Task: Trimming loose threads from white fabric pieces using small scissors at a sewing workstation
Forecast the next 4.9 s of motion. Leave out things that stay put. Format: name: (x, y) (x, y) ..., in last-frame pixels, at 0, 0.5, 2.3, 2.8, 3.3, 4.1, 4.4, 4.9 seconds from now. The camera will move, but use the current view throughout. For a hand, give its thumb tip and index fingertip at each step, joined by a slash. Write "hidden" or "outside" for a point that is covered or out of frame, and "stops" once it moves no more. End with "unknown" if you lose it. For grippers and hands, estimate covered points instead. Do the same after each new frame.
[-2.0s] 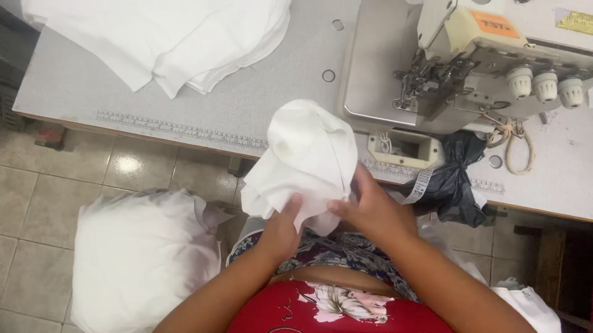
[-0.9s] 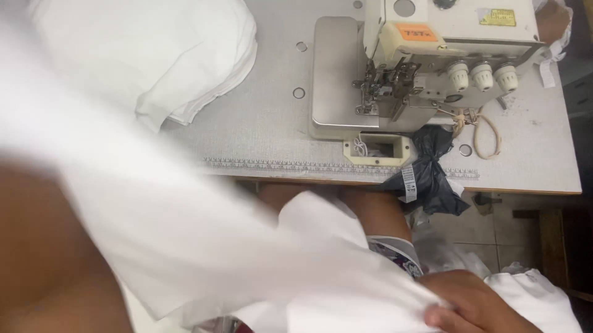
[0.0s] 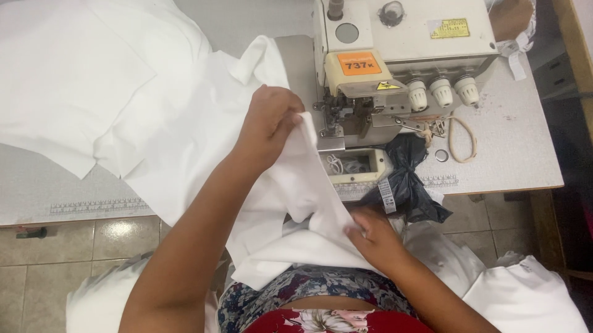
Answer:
white fabric garment body: (246, 180) (239, 162) (282, 163) stops
white fabric piece: (83, 79) (83, 79) hidden (236, 313) (203, 207) (203, 182) (199, 183) (196, 188)
left hand: (300, 113)/(301, 115) (311, 146)/(319, 135) unknown
right hand: (347, 229)/(345, 227) (351, 262)/(342, 261) (241, 226)/(255, 182) (282, 229)/(297, 220) (347, 237)/(346, 226) (332, 255)/(328, 221) (329, 248)/(339, 244) (368, 243)/(380, 243)

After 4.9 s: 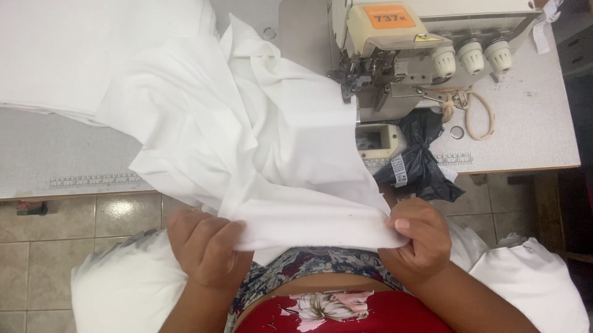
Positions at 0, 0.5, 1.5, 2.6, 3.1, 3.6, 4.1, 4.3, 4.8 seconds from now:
white fabric garment body: (301, 134) (301, 134) (301, 134) (301, 134) (301, 134) (343, 199) (324, 194) (318, 191) (323, 187)
white fabric piece: (208, 157) (207, 158) (211, 143) (224, 121) (223, 119) (235, 122) (228, 124) (224, 117) (224, 102)
left hand: (236, 219)/(240, 228) (227, 211)/(224, 234) (229, 179)/(237, 189) (322, 100)/(318, 101) (329, 99)/(327, 98) (343, 119)/(341, 98) (336, 108)/(343, 86) (334, 84)/(340, 66) (305, 63)/(291, 26)
right hand: (386, 223)/(401, 224) (389, 220)/(398, 218) (402, 220)/(382, 208) (338, 193)/(342, 202) (343, 191)/(357, 200) (368, 176)/(364, 174) (355, 181)/(352, 182) (349, 164)/(347, 165) (354, 159)/(362, 170)

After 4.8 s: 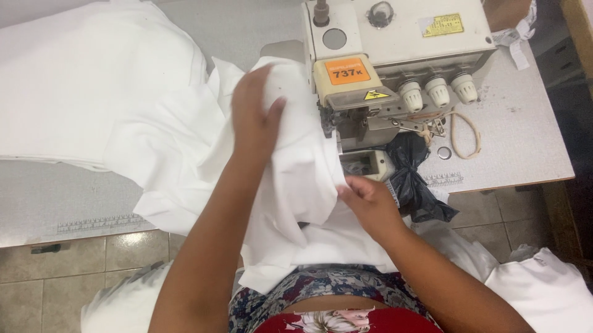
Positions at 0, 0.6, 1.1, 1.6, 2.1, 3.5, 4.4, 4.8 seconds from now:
white fabric garment body: (296, 231) (284, 221) (295, 209) (268, 187) (263, 172) (262, 168) (256, 166) (252, 181)
white fabric piece: (208, 148) (237, 131) (232, 133) (239, 146) (238, 132) (232, 129) (206, 196) (225, 175)
left hand: (281, 106)/(266, 74) (163, 64)/(159, 36) (261, 201)/(276, 191) (325, 207)/(325, 211) (334, 172)/(328, 173) (325, 167)/(325, 172) (33, 211)/(41, 210) (156, 146)/(131, 136)
right hand: (338, 190)/(347, 200) (326, 251)/(314, 248) (339, 248)/(328, 245) (335, 237)/(327, 235) (325, 206)/(315, 204) (328, 230)/(316, 217) (335, 272)/(326, 256) (327, 260)/(321, 249)

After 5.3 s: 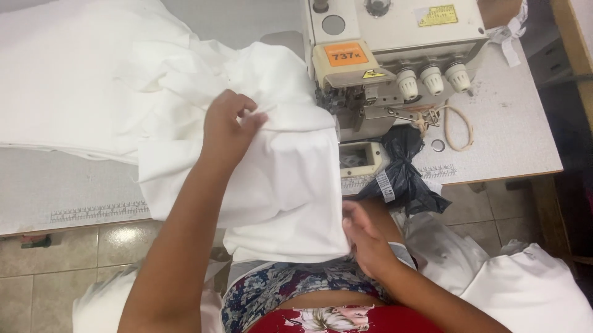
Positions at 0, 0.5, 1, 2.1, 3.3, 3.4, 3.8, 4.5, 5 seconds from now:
white fabric garment body: (264, 162) (256, 149) (254, 143) (253, 136) (262, 142) (260, 139) (260, 142) (260, 145) (259, 135)
white fabric piece: (232, 153) (229, 135) (228, 119) (227, 110) (235, 112) (236, 109) (234, 113) (234, 116) (235, 105)
left hand: (259, 117)/(250, 109) (307, 159)/(312, 134) (305, 147)/(308, 134) (327, 138)/(329, 135) (334, 191)/(339, 189) (333, 190)/(338, 189) (336, 202)/(339, 202) (320, 184)/(329, 175) (317, 185)/(324, 182)
right hand: (342, 230)/(334, 209) (335, 230)/(327, 221) (332, 227)/(325, 221) (332, 190)/(324, 187) (335, 190)/(337, 173) (336, 188)/(345, 163) (341, 192)/(342, 164) (346, 189)/(334, 189) (346, 187)/(337, 190)

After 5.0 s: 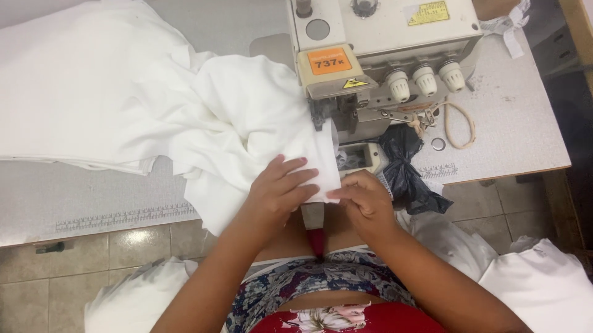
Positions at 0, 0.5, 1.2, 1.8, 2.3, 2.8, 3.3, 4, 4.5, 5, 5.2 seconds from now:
white fabric garment body: (248, 143) (236, 135) (224, 128) (213, 147) (230, 214) (216, 264) (260, 271) (301, 305) (353, 261) (209, 238) (279, 229)
white fabric piece: (222, 116) (211, 109) (202, 104) (193, 114) (201, 171) (224, 221) (270, 226) hidden hidden hidden hidden
left hand: (309, 191)/(315, 188) (294, 136)/(306, 139) (297, 106)/(294, 94) (291, 103)/(295, 107) (216, 246)/(206, 247) (257, 284)/(270, 275) outside/(341, 324) outside (111, 278)/(128, 248) (194, 42)/(186, 24) (248, 87)/(253, 54)
right hand: (338, 193)/(329, 196) (325, 149)/(319, 145) (330, 164)/(345, 140) (332, 162)/(336, 147) (327, 178)/(323, 168) (318, 263)/(325, 271) (357, 316)/(345, 272) (364, 330)/(356, 268) unknown

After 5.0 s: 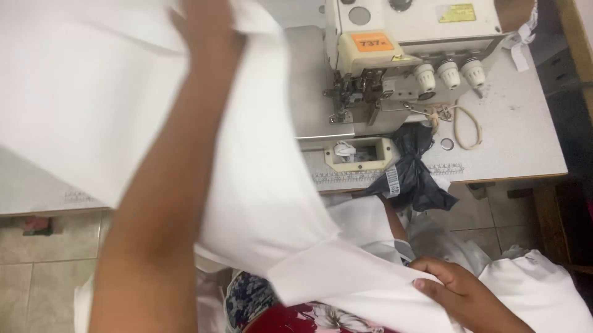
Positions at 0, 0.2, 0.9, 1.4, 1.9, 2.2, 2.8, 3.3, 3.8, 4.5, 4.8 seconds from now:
white fabric garment body: (255, 185) (313, 188) (313, 173) (314, 173) (282, 172) stops
white fabric piece: (101, 68) (101, 68) (101, 68) (101, 68) (101, 68) (96, 72) (112, 163) (298, 244) (307, 234) (315, 233) (324, 228)
left hand: (229, 21)/(223, 3) (276, 68)/(286, 36) (316, 85)/(288, 89) (314, 98)/(309, 106) (199, 108)/(190, 97) (136, 132)/(138, 115) (134, 240)/(162, 198) (313, 200)/(324, 216) (269, 191)/(268, 213) (271, 210)/(282, 216) (267, 229)/(272, 242)
right hand: (416, 280)/(410, 288) (419, 288)/(415, 262) (367, 239)/(358, 239) (369, 230)/(361, 221) (393, 227)/(390, 222) (401, 224)/(399, 223) (395, 220)/(390, 216) (322, 253)/(306, 212) (365, 243)/(369, 241) (377, 231)/(382, 225) (393, 226)/(400, 231)

